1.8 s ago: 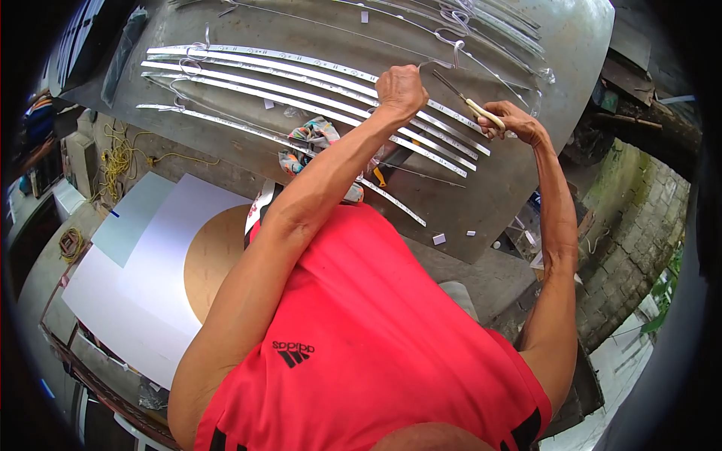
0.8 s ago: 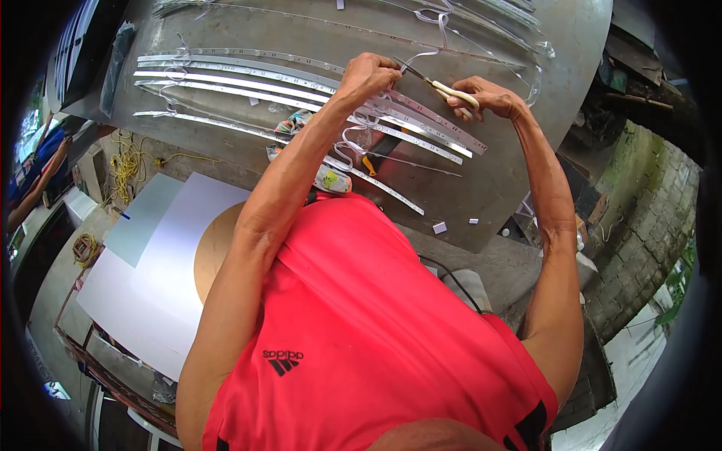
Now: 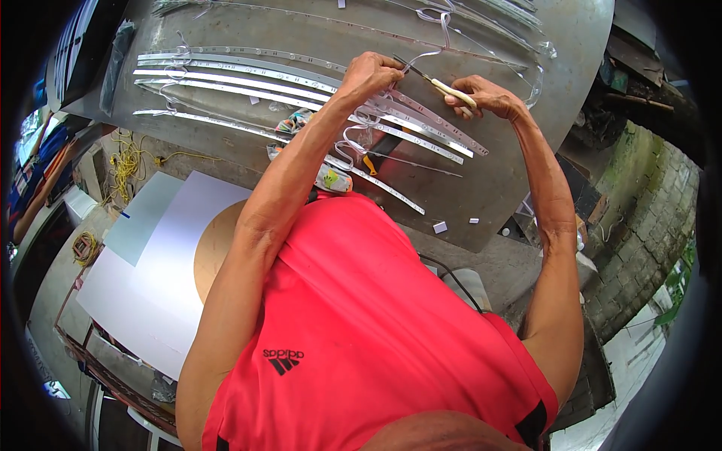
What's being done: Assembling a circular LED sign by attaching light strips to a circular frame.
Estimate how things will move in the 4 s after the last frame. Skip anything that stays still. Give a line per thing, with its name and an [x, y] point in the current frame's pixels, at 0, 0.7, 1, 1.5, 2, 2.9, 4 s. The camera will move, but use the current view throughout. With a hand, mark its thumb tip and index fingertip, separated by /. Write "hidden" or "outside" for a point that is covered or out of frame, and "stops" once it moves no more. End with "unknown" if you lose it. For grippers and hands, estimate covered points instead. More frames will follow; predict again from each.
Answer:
scissors with cream handles: [437, 83] [437, 83] [443, 84] [473, 96] [471, 104] stops
bunch of wired white LED strips: [305, 86] [305, 86] [305, 86] [305, 86] [288, 59] [302, 59] [248, 29]
left hand: [400, 74]/[400, 69] [399, 75]/[401, 69] [400, 74]/[399, 69] [329, 98]/[333, 80] [248, 116]/[258, 120] [280, 80]/[287, 75] [150, 95]/[163, 59]
right hand: [444, 99]/[452, 106] [443, 99]/[451, 104] [450, 105]/[463, 106] [490, 111]/[491, 100] [324, 86]/[333, 54] [298, 108]/[309, 78] [245, 147]/[243, 120]

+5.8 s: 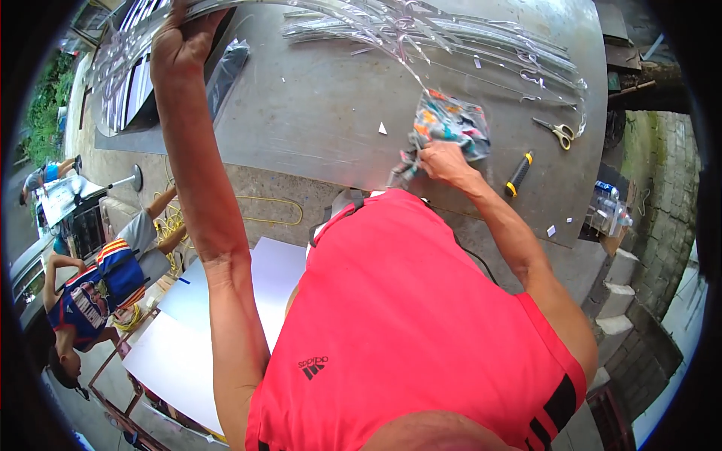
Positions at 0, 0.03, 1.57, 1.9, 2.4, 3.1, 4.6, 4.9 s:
bunch of wired white LED strips: [226, 3] [222, 3] [91, 125] [89, 93] [103, 44] [127, 19] [140, 40] [155, 47]
multicolored patterned cloth: [449, 130] [452, 129] [396, 122] stops
left hand: [170, 3]/outside [163, 8]/outside [71, 116]/[82, 92] [77, 80]/[90, 60] [92, 36]/[105, 22] unknown
right hand: [414, 154]/[418, 152] [417, 153]/[421, 152] [124, 158]/[134, 138] [101, 123]/[113, 113] [88, 80]/[98, 66] [96, 31]/[103, 23] [131, 42]/[136, 34] [148, 48]/[155, 41]

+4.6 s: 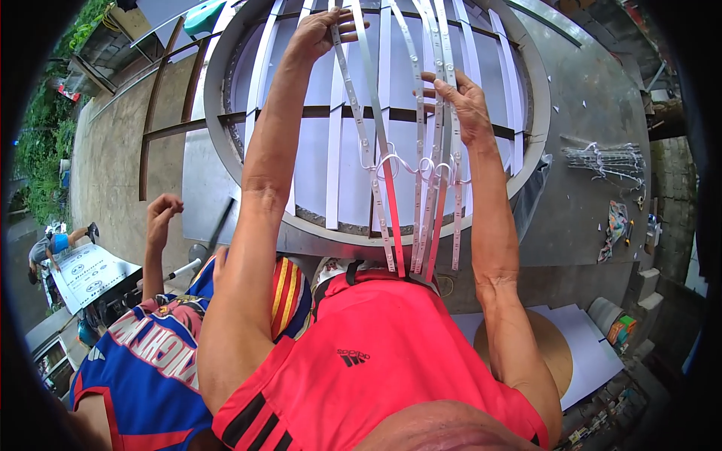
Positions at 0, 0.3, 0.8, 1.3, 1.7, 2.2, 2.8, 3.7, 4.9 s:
bunch of wired white LED strips: [406, 79] [393, 97] [395, 111] [399, 117] [406, 121] [381, 135] [366, 117] [399, 123] [398, 124]
left hand: [333, 9]/[349, 12] [334, 46]/[340, 51] [328, 70]/[330, 72] [347, 64]/[330, 50] [450, 162]/[432, 161] [393, 241]/[378, 241] [412, 245]/[406, 242] [445, 191]/[439, 183] [410, 150]/[399, 141]
right hand: [435, 81]/[430, 69] [418, 99]/[413, 91] [435, 96]/[430, 97] [448, 115]/[443, 120] [430, 100]/[428, 105] [424, 77]/[422, 80] [421, 79]/[420, 75] [449, 63]/[444, 61] [479, 75]/[477, 76]

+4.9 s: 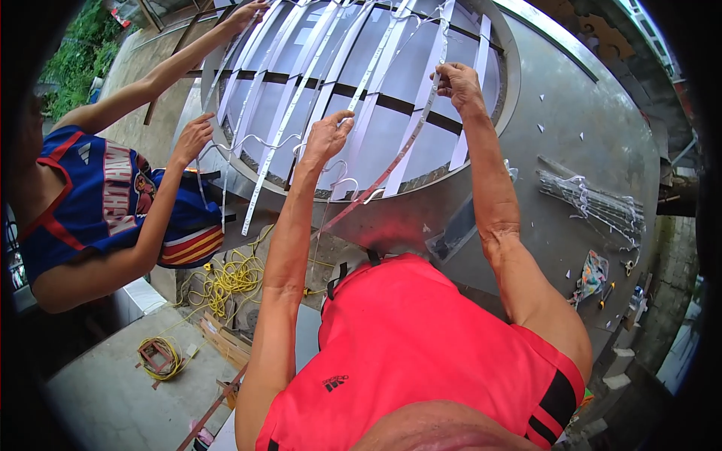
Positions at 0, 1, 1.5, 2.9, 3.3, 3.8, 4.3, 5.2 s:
bunch of wired white LED strips: [344, 96] [350, 90] [346, 87] [334, 93] [333, 93] [328, 99] [332, 101] [342, 92]
left hand: [350, 121]/[346, 114] [363, 114]/[362, 110] [363, 117]/[359, 111] [206, 122]/[227, 113] [206, 125]/[227, 116] [214, 128]/[229, 117] [222, 131]/[231, 119] [251, 120]/[251, 124]
right hand: [436, 64]/[437, 66] [465, 98]/[478, 85] [394, 52]/[400, 55] [268, 30]/[269, 35] [270, 32]/[270, 37] [274, 36]/[275, 40] [278, 35]/[278, 40] [305, 16]/[307, 18]

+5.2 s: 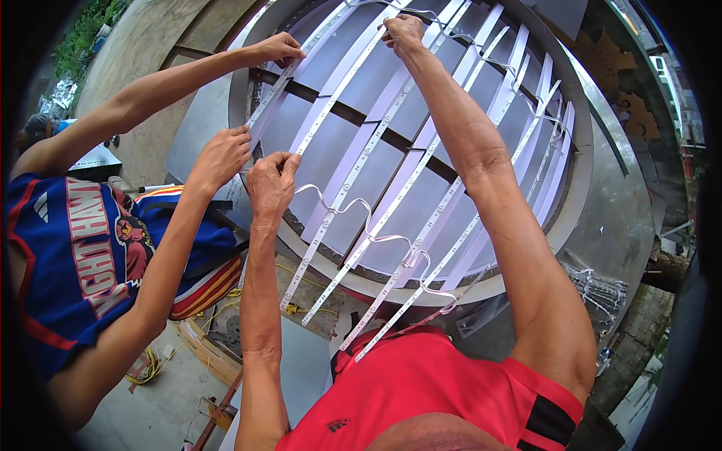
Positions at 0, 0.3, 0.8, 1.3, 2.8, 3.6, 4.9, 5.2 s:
left hand: [295, 156]/[291, 158] [293, 148]/[285, 148] [295, 144]/[289, 144] [298, 137]/[290, 136] [301, 137]/[293, 133] [297, 130]/[289, 132] [293, 135]/[285, 134] [294, 136]/[286, 134]
right hand: [382, 20]/[383, 23] [378, 13]/[379, 16] [383, 2]/[387, 0] outside outside/[391, 2] [549, 138]/[546, 134] [419, 36]/[419, 38] [428, 20]/[424, 30]

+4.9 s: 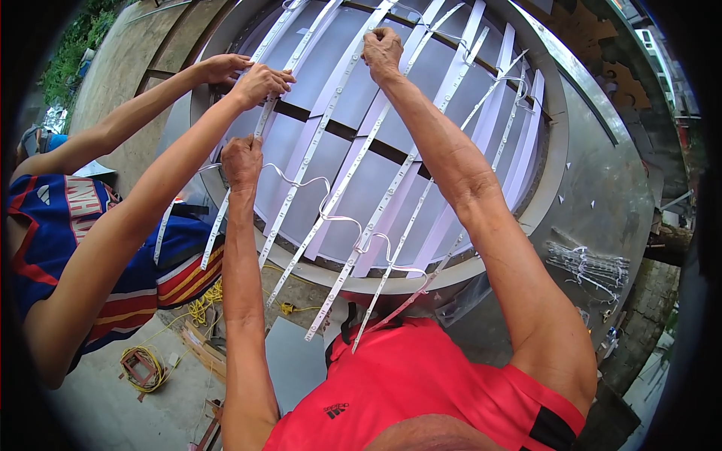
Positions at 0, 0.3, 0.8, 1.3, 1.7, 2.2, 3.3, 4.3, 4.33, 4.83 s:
left hand: [258, 138]/[253, 139] [259, 139]/[253, 139] [275, 120]/[265, 112] [299, 84]/[299, 60] [303, 98]/[310, 72] [297, 95]/[302, 80] [292, 170]/[285, 161] [297, 187]/[289, 179] stops
right hand: [365, 33]/[368, 35] [374, 17]/[373, 27] [376, 20]/[386, 14] [376, 14]/[381, 18] [381, 15]/[392, 15] [380, 11]/[388, 17] [384, 7]/[393, 9] [385, 9]/[391, 18] [384, 8]/[389, 20] [390, 12]/[390, 13]

